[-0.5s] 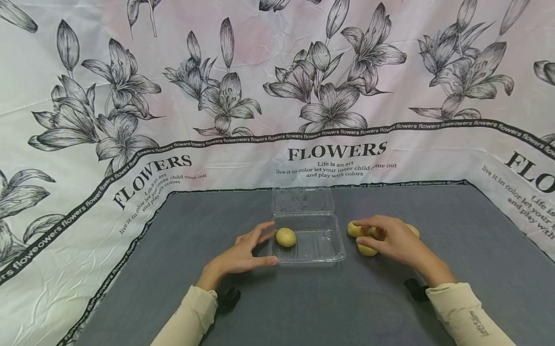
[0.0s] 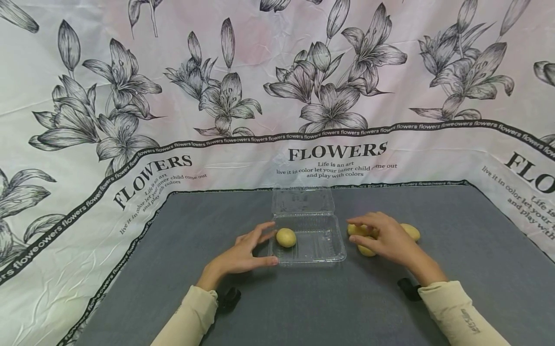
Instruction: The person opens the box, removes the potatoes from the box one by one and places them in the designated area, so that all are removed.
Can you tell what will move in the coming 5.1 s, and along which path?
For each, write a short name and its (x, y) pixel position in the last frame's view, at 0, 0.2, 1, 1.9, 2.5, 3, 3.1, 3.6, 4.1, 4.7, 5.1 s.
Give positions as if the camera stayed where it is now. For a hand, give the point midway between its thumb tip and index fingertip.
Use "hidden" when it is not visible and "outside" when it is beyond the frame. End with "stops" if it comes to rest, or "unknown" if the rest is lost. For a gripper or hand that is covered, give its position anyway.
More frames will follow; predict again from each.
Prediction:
right hand: (353, 230) (350, 230) (336, 232) (323, 234) (310, 235) (302, 236) (301, 236) (296, 234) (292, 233) (289, 235) (286, 235)

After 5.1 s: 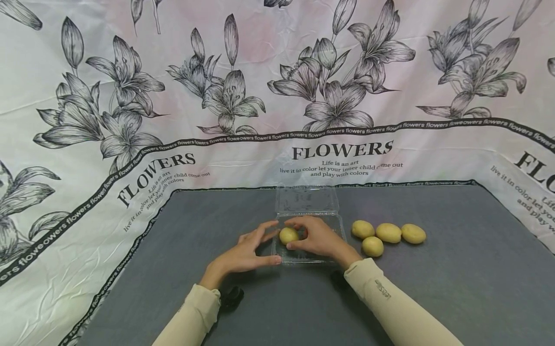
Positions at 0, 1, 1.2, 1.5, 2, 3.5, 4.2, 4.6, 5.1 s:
yellow potato: (289, 236) (290, 236) (289, 237) (289, 237) (289, 240) (298, 231) (309, 229) (312, 227) (319, 227)
right hand: (289, 234) (289, 236) (289, 236) (289, 237) (289, 239) (299, 230) (309, 228) (311, 228) (319, 227)

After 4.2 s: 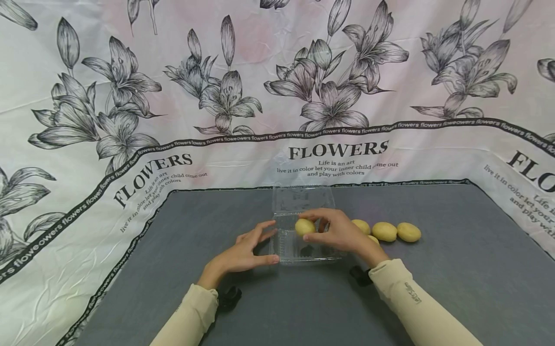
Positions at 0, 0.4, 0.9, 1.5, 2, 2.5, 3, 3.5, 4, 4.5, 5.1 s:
yellow potato: (305, 228) (308, 226) (315, 226) (328, 224) (336, 224) (346, 226) (357, 228) (366, 229) (375, 233) (385, 237) (392, 246)
right hand: (305, 227) (308, 227) (315, 226) (328, 224) (337, 224) (347, 225) (356, 226) (366, 229) (374, 230) (384, 235) (392, 245)

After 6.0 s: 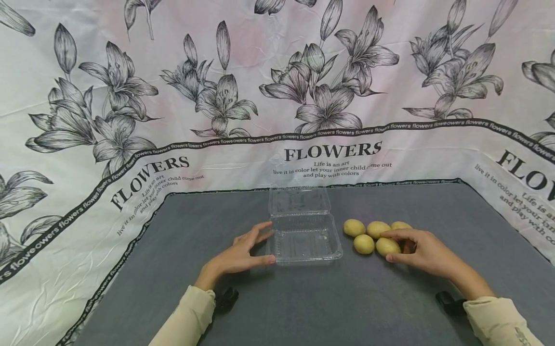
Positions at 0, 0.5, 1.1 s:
right hand: (387, 245) (389, 243) (396, 239)

